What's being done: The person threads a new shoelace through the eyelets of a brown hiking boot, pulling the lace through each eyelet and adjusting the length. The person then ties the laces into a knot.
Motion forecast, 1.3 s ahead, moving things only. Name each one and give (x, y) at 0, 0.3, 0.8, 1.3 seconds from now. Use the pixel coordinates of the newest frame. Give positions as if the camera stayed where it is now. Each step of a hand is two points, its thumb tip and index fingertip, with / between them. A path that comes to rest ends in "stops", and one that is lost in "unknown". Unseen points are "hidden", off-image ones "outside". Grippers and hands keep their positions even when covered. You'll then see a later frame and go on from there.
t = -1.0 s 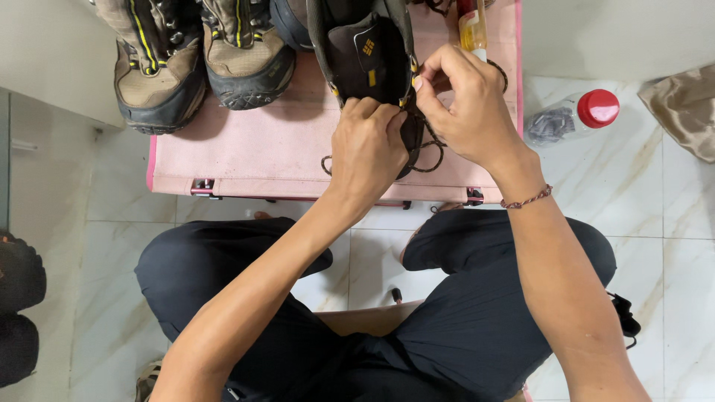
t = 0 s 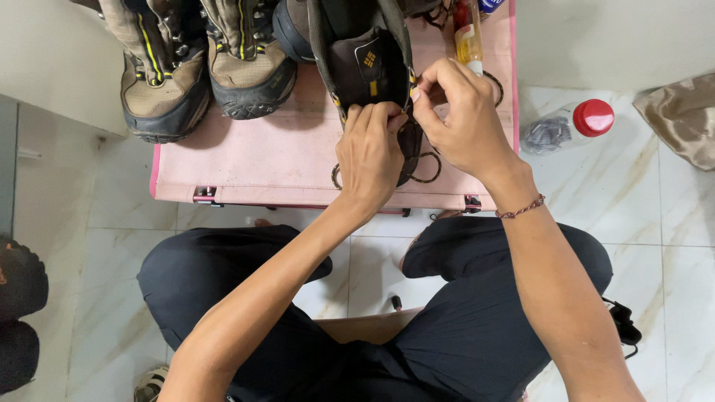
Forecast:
dark brown shoelace: (430, 165) (432, 163) (430, 162) (382, 92)
left hand: (398, 112)/(395, 116) (399, 122)/(398, 100) (400, 108)/(404, 103) outside

